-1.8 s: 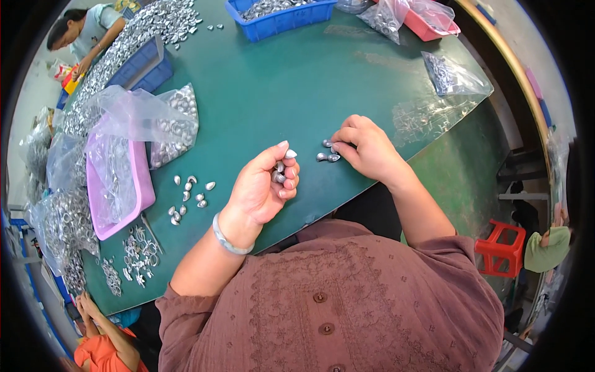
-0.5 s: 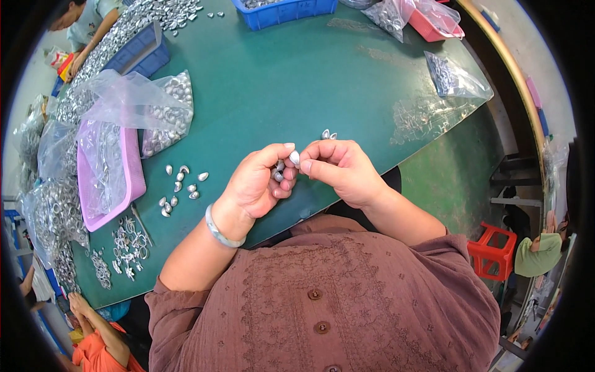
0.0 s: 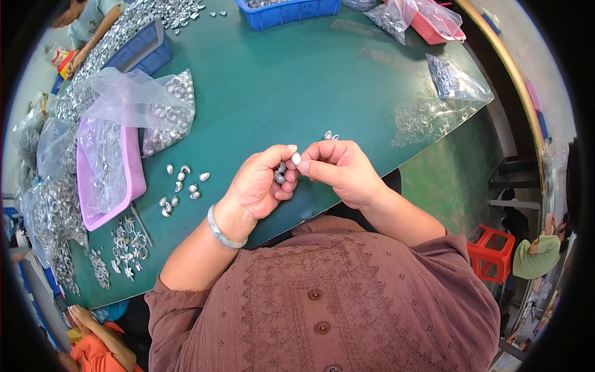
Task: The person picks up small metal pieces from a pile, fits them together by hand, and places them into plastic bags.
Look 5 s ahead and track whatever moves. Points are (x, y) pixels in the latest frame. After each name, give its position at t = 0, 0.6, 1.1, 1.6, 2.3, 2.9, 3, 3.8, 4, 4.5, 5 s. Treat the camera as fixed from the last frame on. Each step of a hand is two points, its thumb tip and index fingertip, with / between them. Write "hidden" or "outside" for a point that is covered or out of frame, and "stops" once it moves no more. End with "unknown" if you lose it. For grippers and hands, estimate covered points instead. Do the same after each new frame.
silver teardrop metal piece: (297, 159) (297, 160) (284, 37) hidden hidden hidden hidden hidden hidden hidden hidden
silver teardrop metal piece: (322, 151) (322, 151) (322, 151) (322, 151) (322, 151) (313, 143) (308, 144) (293, 156) stops
left hand: (288, 146)/(288, 163) (288, 147)/(289, 163) (278, 143)/(282, 159) (272, 149)/(286, 143) (281, 152)/(293, 151) (285, 152)/(295, 154) (286, 151)/(296, 156) (282, 147)/(289, 164) stops
right hand: (303, 160)/(300, 169) (302, 160)/(301, 170) (284, 44)/(291, 48) (333, 123)/(326, 115) (332, 145)/(326, 138) (320, 147)/(315, 139) (314, 151)/(308, 144) (301, 161)/(296, 144) (301, 161)/(296, 147) (299, 159)/(295, 153) (300, 161)/(296, 144)

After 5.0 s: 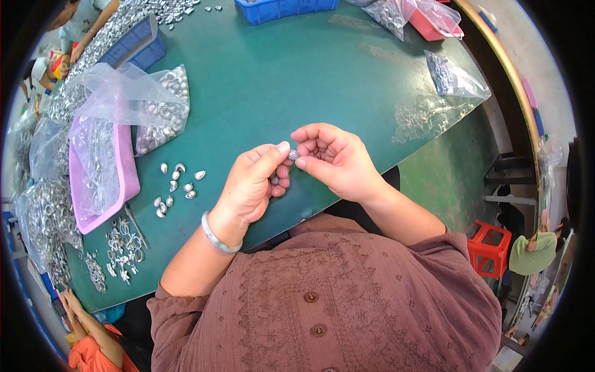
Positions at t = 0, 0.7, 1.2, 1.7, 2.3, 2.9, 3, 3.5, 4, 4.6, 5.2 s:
silver teardrop metal piece: (333, 149) (333, 149) (333, 149) (333, 149) (333, 149) (333, 149) (333, 149) (333, 149) (308, 161) (297, 162) (295, 162)
left hand: (282, 143)/(286, 159) (278, 146)/(285, 158) (280, 148)/(288, 160) (281, 149)/(289, 163) (282, 147)/(290, 163) (282, 147)/(295, 146) (281, 148)/(294, 146) (284, 152)/(296, 148) (283, 150)/(292, 151) (286, 151)/(292, 165) (284, 149)/(290, 166)
right hand: (301, 158)/(295, 140) (313, 155)/(309, 136) (303, 160)/(300, 157) (302, 158)/(302, 161) (303, 161)/(301, 163) (309, 158)/(308, 154) (318, 152)/(318, 148) (323, 163)/(318, 153) (318, 167)/(317, 159) (309, 167)/(307, 160) (305, 165)/(302, 161)

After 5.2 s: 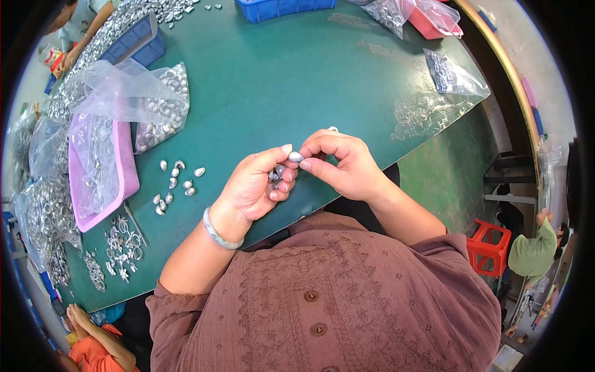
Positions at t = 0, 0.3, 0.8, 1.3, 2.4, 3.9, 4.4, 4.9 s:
handful of silver teardrop metal pieces: (276, 175) (276, 175) (276, 176) (284, 174) (282, 164) (285, 178) (280, 164) (277, 167)
silver teardrop metal piece: hidden hidden hidden hidden (331, 141) (301, 156) hidden hidden
left hand: (284, 146)/(290, 162) (285, 144)/(289, 162) (285, 143)/(288, 162) (293, 153)/(299, 154) (280, 141)/(292, 145) (291, 150)/(299, 162) (280, 144)/(291, 141) (279, 145)/(290, 142)
right hand: (305, 161)/(302, 158) (304, 164)/(302, 159) (305, 163)/(303, 160) (333, 146)/(329, 133) (337, 144)/(336, 135) (308, 152)/(301, 149) outside (344, 137)/(341, 123)

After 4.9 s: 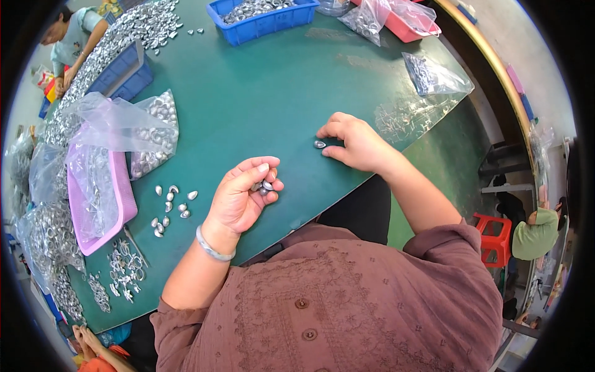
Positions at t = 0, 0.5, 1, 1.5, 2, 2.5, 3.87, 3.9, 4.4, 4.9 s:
silver teardrop metal piece: (320, 144) (290, 162) (281, 170) (281, 171) (277, 170) (272, 171) hidden hidden hidden hidden
bunch of shiny shell-shaped metal pieces: (172, 208) (172, 208) (172, 208) (172, 208) (172, 208) (172, 208) (172, 208) (172, 208) (162, 225) hidden
large clear bag of silver teardrop pieces: (151, 133) (151, 133) (151, 133) (151, 133) (151, 133) (151, 133) (136, 131) (134, 133) (124, 133) (124, 133)
left hand: (263, 165)/(274, 161) (273, 168)/(280, 161) (268, 164)/(278, 167) (268, 164)/(277, 168) (265, 164)/(277, 162) (261, 164)/(276, 159) (110, 97)/(118, 88) (110, 102)/(118, 92) (120, 268)/(120, 259) (170, 268)/(176, 259)
right hand: (327, 151)/(323, 138) (299, 162)/(293, 165) (292, 170)/(282, 174) (289, 173)/(283, 175) (290, 173)/(289, 164) (303, 161)/(299, 154) (298, 172)/(294, 168) (292, 178)/(286, 171) (185, 228)/(155, 207) (172, 226)/(169, 220)

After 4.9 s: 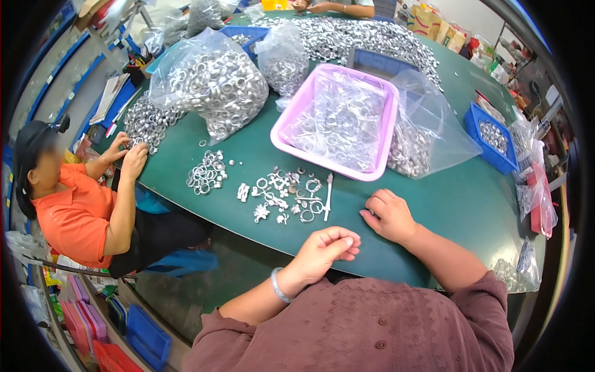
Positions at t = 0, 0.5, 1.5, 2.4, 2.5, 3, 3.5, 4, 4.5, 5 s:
bunch of shiny shell-shaped metal pieces: hidden hidden (286, 237) (210, 221) (204, 219) (215, 227) (228, 194) (222, 187) (214, 179) hidden
small, nearly empty clear plastic bag: (284, 103) (284, 103) (284, 103) (297, 102) (296, 96) (270, 71) (242, 137) (245, 123) (232, 106) (259, 104)
left hand: (350, 240)/(358, 238) (335, 201)/(353, 204) (280, 213)/(306, 212) (197, 210)/(211, 190) (192, 209)/(205, 188) (210, 212)/(218, 206) (226, 172)/(234, 162) (226, 152)/(223, 159) (225, 152)/(235, 148) (262, 129)/(261, 130)
right hand: (366, 214)/(371, 209) (327, 227)/(329, 218) (361, 230)/(356, 223) (298, 94)/(298, 92) (297, 85)/(299, 85) (288, 61)/(278, 53) (264, 106)/(252, 101) (260, 71)/(260, 71) (279, 122)/(277, 119) (274, 147)/(269, 145)

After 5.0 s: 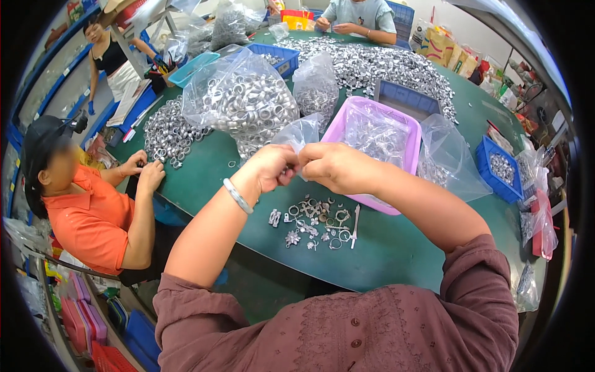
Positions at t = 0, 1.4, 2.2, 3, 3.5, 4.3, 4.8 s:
large clear bag of silver teardrop pieces: (446, 161) (446, 161) (446, 161) (452, 172) (461, 255) (400, 287) (394, 225)
small clear bag of little metal parts: (527, 288) (527, 288) (527, 288) (524, 283) (531, 281) (508, 250) (501, 249)
left hand: (298, 159)/(297, 160) (293, 122)/(291, 125) (396, 149)/(413, 105) (455, 107)/(458, 103) (530, 194)/(526, 182) (464, 282)/(459, 274) (395, 186)/(391, 181)
right hand: (313, 180)/(308, 178) (300, 135)/(302, 128) (508, 264)/(509, 265) (526, 292)/(524, 291) (536, 276)/(537, 269) (500, 248)/(498, 244) (492, 255)/(489, 246)

